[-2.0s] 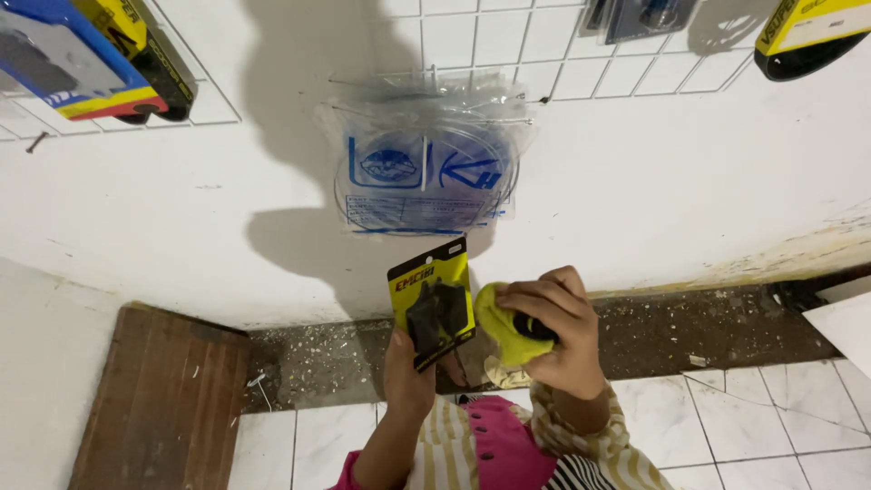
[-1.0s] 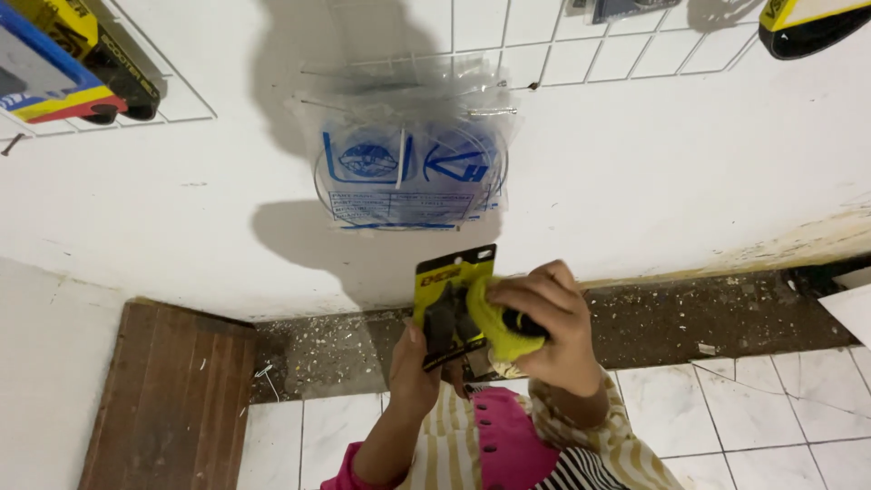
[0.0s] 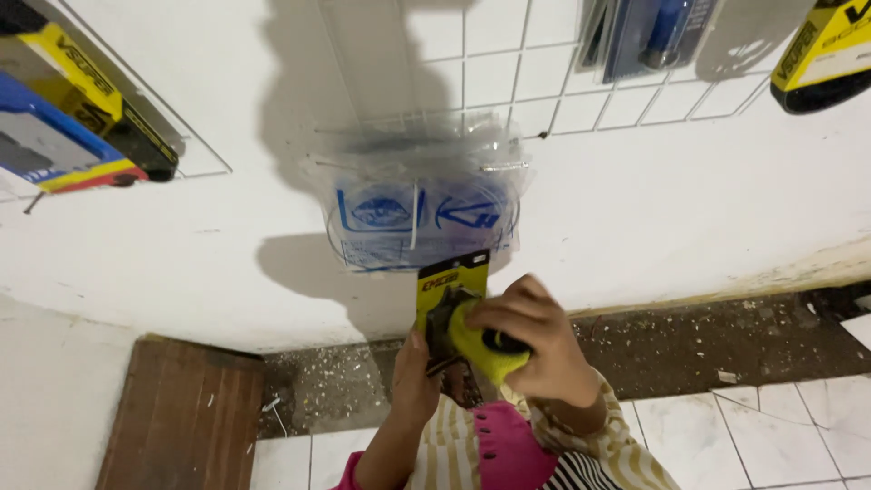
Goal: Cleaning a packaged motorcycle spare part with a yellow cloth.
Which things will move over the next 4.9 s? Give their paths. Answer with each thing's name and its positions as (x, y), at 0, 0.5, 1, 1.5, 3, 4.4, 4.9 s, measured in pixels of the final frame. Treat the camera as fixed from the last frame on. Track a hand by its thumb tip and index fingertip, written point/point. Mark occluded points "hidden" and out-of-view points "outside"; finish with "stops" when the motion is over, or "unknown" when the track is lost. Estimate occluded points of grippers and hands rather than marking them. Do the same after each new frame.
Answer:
yellow and black carded spare part pack: (450, 308) (450, 285) (457, 295) (455, 304) (463, 332) (439, 325) (446, 342)
yellow cleaning cloth: (487, 343) (472, 351) (466, 360) (469, 362) (500, 359) (486, 376) (546, 311)
left hand: (423, 337)/(440, 311) (419, 320)/(438, 292) (411, 337)/(437, 306) (407, 373)/(443, 316) (440, 368)/(459, 336) (453, 380)/(436, 354) (412, 365)/(426, 344)
right hand: (471, 345)/(469, 324) (461, 361)/(457, 328) (460, 369)/(449, 341) (451, 379)/(449, 352) (481, 368)/(482, 342) (465, 374)/(475, 347) (538, 298)/(553, 271)

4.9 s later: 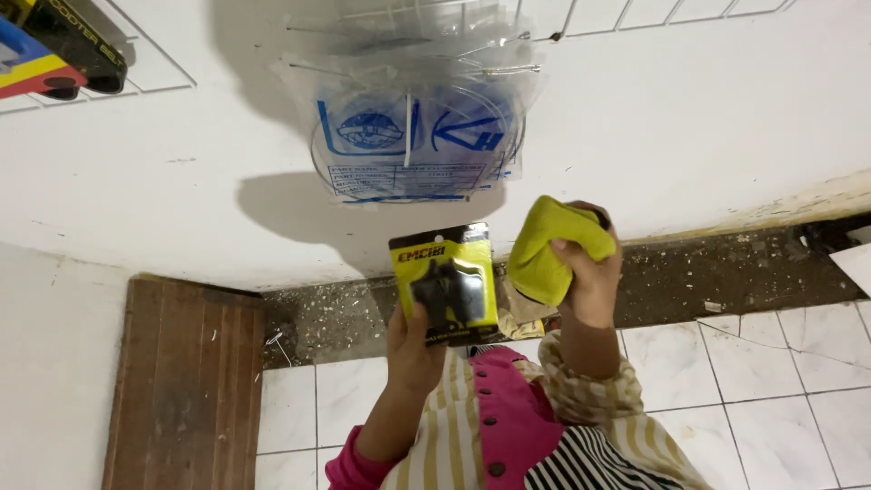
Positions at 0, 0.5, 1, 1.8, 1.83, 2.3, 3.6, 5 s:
yellow and black carded spare part pack: (445, 284) (457, 290) (460, 272) (476, 330) (474, 330) (483, 330) (477, 272) (471, 290)
yellow cleaning cloth: (553, 250) (493, 282) (473, 355) (504, 284) (501, 292) (508, 276) (489, 326) (511, 266)
left hand: (410, 307)/(424, 286) (454, 295)/(454, 256) (422, 302)/(474, 263) (472, 328)/(485, 306) (472, 327)/(485, 305) (464, 324)/(477, 293) (456, 317)/(454, 276) (490, 321)/(455, 267)
right hand: (545, 236)/(562, 207) (481, 274)/(503, 241) (485, 363)/(466, 329) (494, 293)/(488, 267) (498, 307)/(484, 276) (502, 291)/(493, 256) (476, 333)/(472, 300) (507, 277)/(502, 252)

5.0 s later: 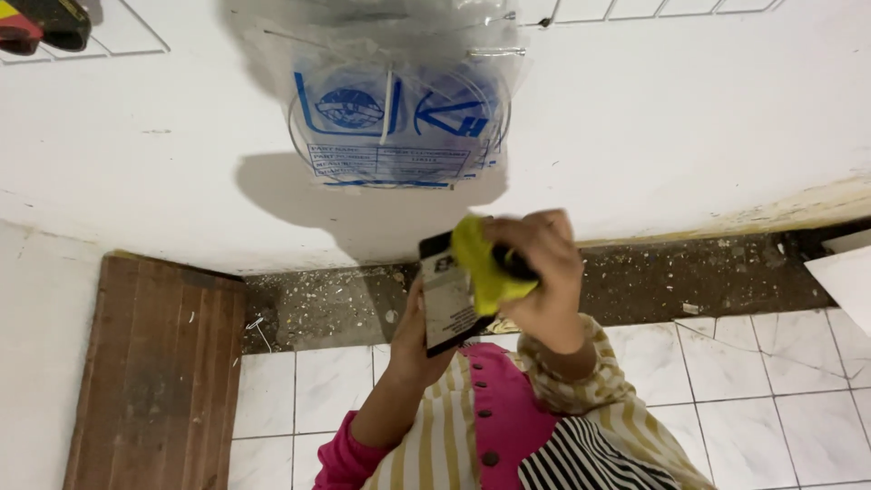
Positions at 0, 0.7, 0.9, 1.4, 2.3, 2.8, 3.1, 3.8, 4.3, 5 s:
yellow and black carded spare part pack: (453, 289) (423, 274) (449, 294) (444, 291) (426, 282) (447, 298) (451, 295) (454, 254) (430, 280) (427, 222)
yellow cleaning cloth: (491, 265) (451, 355) (491, 277) (486, 335) (493, 336) (498, 279) (500, 246) (444, 310) (445, 264) (438, 301)
left hand: (470, 321)/(438, 265) (392, 287)/(415, 265) (410, 303)/(435, 277) (414, 302)/(432, 277) (450, 337)/(451, 306) (447, 325)/(434, 278) (433, 317)/(441, 290) (453, 327)/(429, 289) (415, 291)/(426, 266) (440, 273)/(414, 223)
right hand: (486, 277)/(482, 251) (442, 361)/(437, 323) (476, 283)/(480, 252) (479, 339)/(473, 310) (482, 337)/(476, 309) (485, 275)/(489, 250) (483, 248)/(496, 224) (452, 341)/(450, 273) (429, 253)/(452, 228) (437, 313)/(460, 283)

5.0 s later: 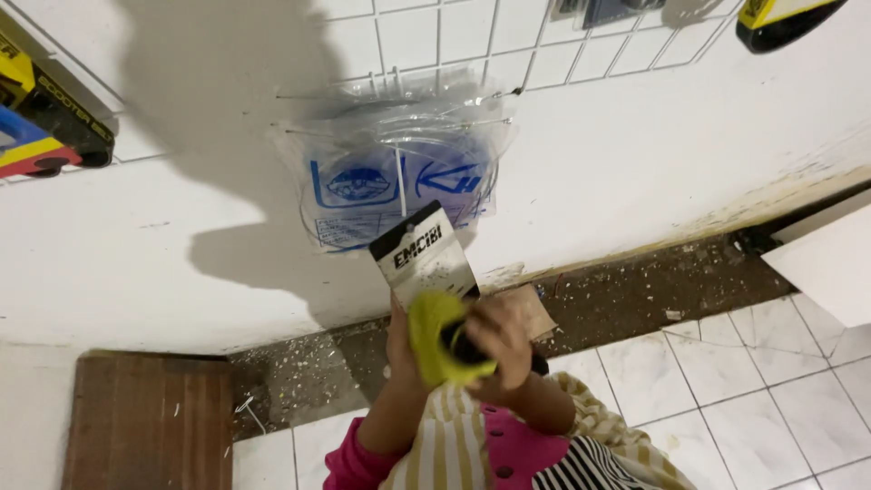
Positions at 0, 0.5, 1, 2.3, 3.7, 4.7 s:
yellow and black carded spare part pack: (425, 264) (451, 249) (450, 266) (447, 265) (419, 275) (418, 252)
yellow cleaning cloth: (448, 340) (490, 333) (511, 320) (490, 349) (518, 300) (517, 299)
left hand: (445, 312)/(413, 268) (436, 282)/(452, 254) (414, 325)/(441, 269) (427, 311)/(442, 274) (482, 311)/(409, 268) (476, 245)/(412, 233)
right hand: (448, 352)/(467, 319) (492, 326)/(509, 315) (511, 334)/(525, 295) (501, 355)/(496, 342) (515, 319)/(537, 276) (513, 315)/(533, 273)

